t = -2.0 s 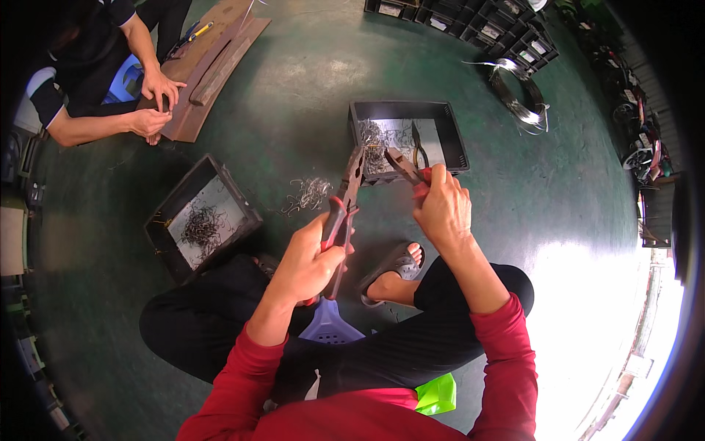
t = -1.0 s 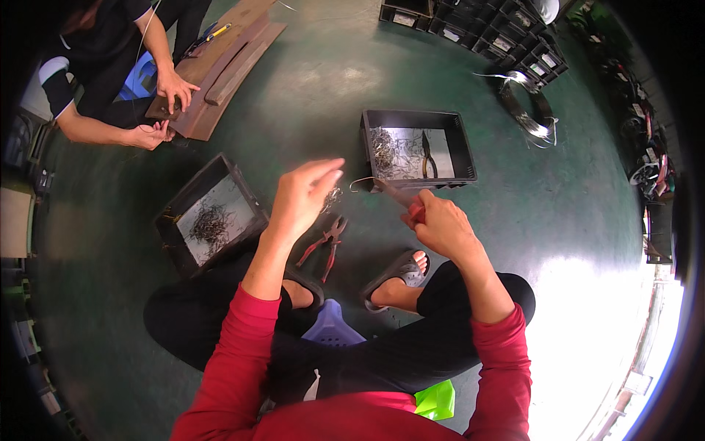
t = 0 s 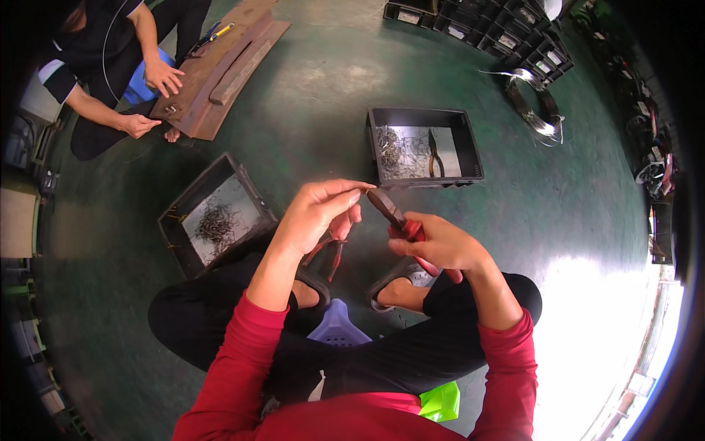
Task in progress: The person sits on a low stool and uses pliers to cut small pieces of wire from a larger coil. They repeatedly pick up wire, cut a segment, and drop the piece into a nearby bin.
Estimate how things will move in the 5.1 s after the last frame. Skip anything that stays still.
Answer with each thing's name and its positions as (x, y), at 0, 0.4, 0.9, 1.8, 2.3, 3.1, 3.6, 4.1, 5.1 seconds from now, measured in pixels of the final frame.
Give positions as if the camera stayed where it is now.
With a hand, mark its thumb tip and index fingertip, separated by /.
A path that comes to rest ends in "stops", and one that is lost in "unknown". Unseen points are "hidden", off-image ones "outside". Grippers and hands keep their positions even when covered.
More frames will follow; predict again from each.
red-handled cutting pliers: (405, 227) (406, 224) (408, 225) (403, 212) (368, 230) (398, 206) (474, 193) (492, 196) (429, 204)
small bent wire hook: (365, 191) (364, 191) (366, 197) (354, 178) (298, 159) (308, 164) (371, 160) hidden hidden
left hand: (355, 191)/(370, 188) (358, 194)/(371, 196) (358, 202)/(365, 208) (351, 184)/(360, 189) (300, 159)/(317, 139) (307, 163)/(322, 147) (373, 161)/(373, 156) (318, 171)/(316, 167) (330, 155)/(336, 151)
right hand: (393, 245)/(397, 237) (394, 242)/(402, 235) (394, 236)/(408, 227) (391, 220)/(404, 210) (349, 246)/(354, 240) (376, 220)/(382, 215) (453, 193)/(452, 193) (468, 200)/(474, 197) (409, 218)/(421, 212)

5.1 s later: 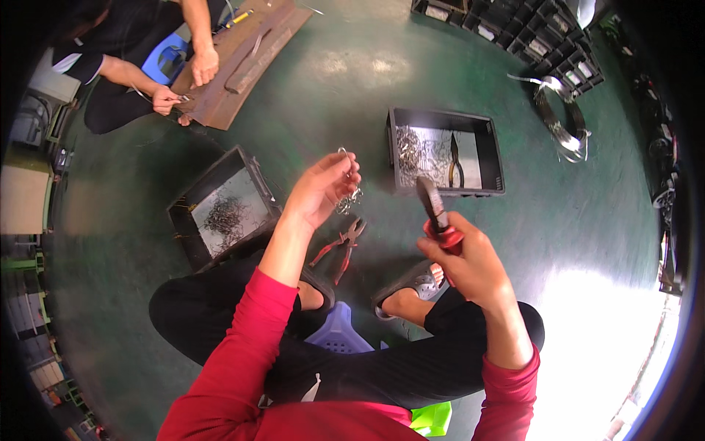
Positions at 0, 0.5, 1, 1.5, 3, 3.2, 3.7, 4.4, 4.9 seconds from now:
red-handled cutting pliers: (443, 229) (404, 243) (404, 247) (405, 253) (413, 255) (419, 250) (425, 245) (427, 238) (397, 246)
small bent wire hook: (345, 158) (346, 201) (358, 205) (362, 212) (377, 223) (383, 219) (392, 216) (394, 208) (312, 188)
left hand: (342, 163)/(349, 158) (341, 203)/(351, 190) (341, 213)/(360, 203) (344, 216)/(364, 210) (361, 230)/(386, 221) (363, 229)/(385, 219) (371, 231)/(389, 219) (374, 223)/(393, 207) (313, 185)/(319, 180)
right hand: (420, 243)/(434, 235) (384, 262)/(397, 245) (384, 269)/(397, 253) (387, 274)/(398, 259) (396, 277)/(405, 267) (404, 266)/(413, 258) (406, 254)/(419, 245) (408, 241)/(424, 233) (371, 261)/(382, 253)

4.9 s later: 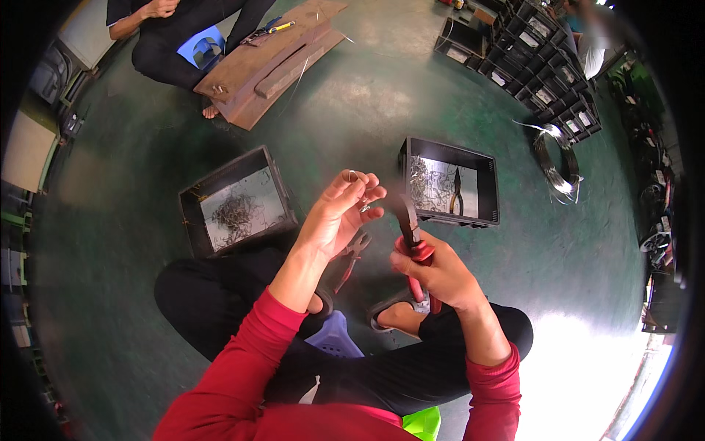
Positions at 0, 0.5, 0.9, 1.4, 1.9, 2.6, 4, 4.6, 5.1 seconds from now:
red-handled cutting pliers: (416, 247) (415, 242) (414, 244) (413, 246) (438, 237) (445, 228) (441, 215) (446, 220) (445, 223)
red and black combination pliers: (351, 257) (351, 257) (351, 257) (351, 257) (351, 257) (362, 245) (409, 206) stops
small bent wire hook: (356, 185) (383, 195) (384, 201) (387, 204) (407, 190) (442, 174) (436, 157) (436, 163) (436, 164)
left hand: (357, 182)/(362, 180) (374, 200)/(384, 187) (375, 206)/(390, 192) (377, 210)/(394, 193) (358, 227)/(346, 208) (363, 259)/(362, 251) (389, 232)/(393, 207) (378, 230)/(388, 188) (386, 233)/(389, 192)
right hand: (394, 257)/(401, 254) (399, 255)/(407, 249) (397, 258)/(405, 252) (398, 258)/(407, 254) (420, 240)/(429, 248) (428, 222)/(428, 238) (423, 207)/(428, 225) (425, 211)/(430, 234) (427, 211)/(426, 232)

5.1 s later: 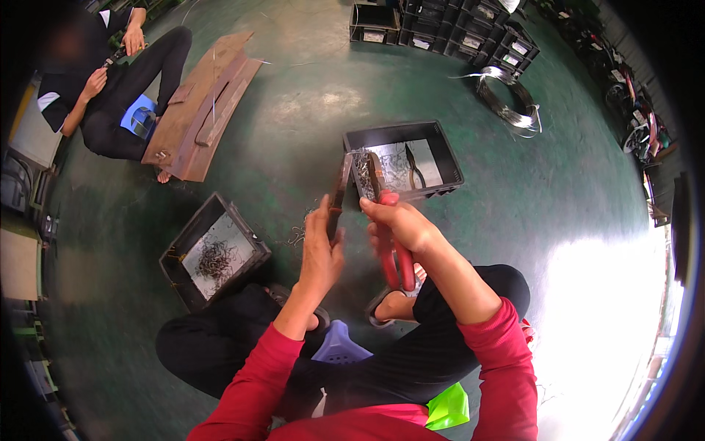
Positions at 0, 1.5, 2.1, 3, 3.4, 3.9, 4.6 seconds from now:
red-handled cutting pliers: (386, 205) (373, 238) (376, 238) (467, 197) (443, 190) (390, 223) (371, 245)
red and black combination pliers: (336, 205) (323, 266) stops
small bent wire hook: (359, 152) (299, 191) (307, 205) hidden hidden hidden hidden
small bent wire hook: hidden hidden hidden hidden hidden (313, 193) (314, 209)
left hand: (339, 235)/(325, 195) (295, 198)/(303, 192) (305, 201)/(313, 193) (288, 219)/(287, 216) (293, 237)/(293, 233) (311, 199)/(312, 195) (305, 217)/(317, 206)
right hand: (362, 201)/(372, 221) (361, 243)/(352, 249) (361, 246)/(355, 247) (455, 190)/(447, 187) (434, 183)/(427, 186) (377, 237)/(375, 232) (365, 269)/(354, 254)

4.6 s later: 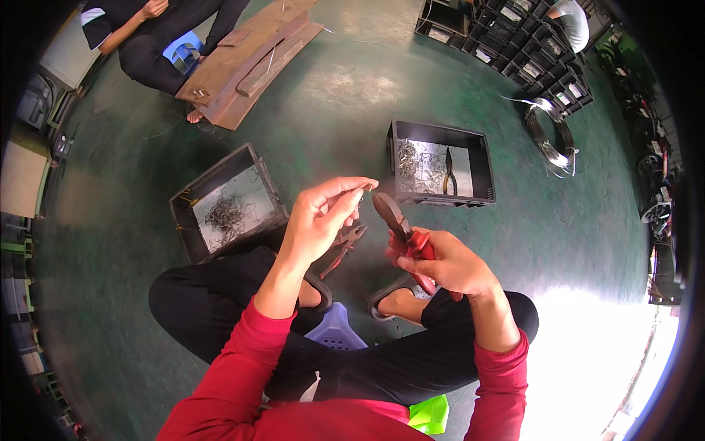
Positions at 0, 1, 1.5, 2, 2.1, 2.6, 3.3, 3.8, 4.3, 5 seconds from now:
red-handled cutting pliers: (411, 239) (411, 242) (423, 238) (429, 235) (430, 235) (427, 234) (421, 229) (392, 246) (387, 247) (410, 238)
small bent wire hook: (369, 187) (370, 198) (390, 203) (401, 206) (402, 207) (402, 207) (335, 176) (336, 175) (351, 186) (369, 200)
left hand: (359, 193)/(372, 185) (361, 199)/(376, 196) (373, 214)/(391, 202) (379, 220)/(395, 199) (381, 221)/(395, 199) (382, 225)/(394, 202) (345, 176)/(358, 175) (339, 178)/(344, 168) (347, 188)/(352, 178) (353, 194)/(368, 191)
right hand: (400, 262)/(391, 243) (402, 262)/(394, 245) (407, 253)/(413, 243) (408, 241)/(417, 231) (408, 240)/(417, 230) (408, 235)/(415, 222) (404, 239)/(401, 232) (375, 259)/(373, 248) (371, 259)/(367, 254) (398, 250)/(406, 243)

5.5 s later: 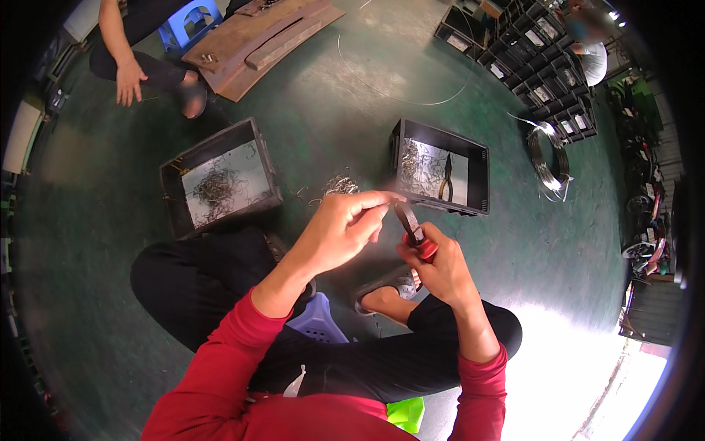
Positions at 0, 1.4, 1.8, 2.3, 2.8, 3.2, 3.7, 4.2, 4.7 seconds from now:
red-handled cutting pliers: (419, 240) (423, 228) (395, 246) (388, 243) (386, 242) (421, 226) (481, 210) (475, 203) (470, 205)
red and black combination pliers: (351, 240) (351, 240) (351, 240) (351, 240) (351, 240) (351, 240) (330, 237) (348, 231) (369, 197)
small bent wire hook: (394, 202) (394, 188) (355, 171) (364, 178) (362, 181) (417, 162) (477, 151) (472, 140) (471, 145)
left hand: (380, 209)/(398, 202) (385, 194)/(397, 188) (357, 168)/(362, 165) (363, 177)/(365, 173) (368, 182)/(369, 178) (358, 179)/(354, 156) (321, 251)/(325, 231) (348, 243)/(346, 235) (375, 212)/(374, 197)
right hand: (402, 248)/(413, 243) (410, 233)/(420, 217) (379, 254)/(373, 249) (371, 249)/(362, 259) (366, 249)/(364, 259) (406, 220)/(400, 236) (471, 203)/(463, 217) (466, 197)/(459, 202) (459, 201)/(456, 204)

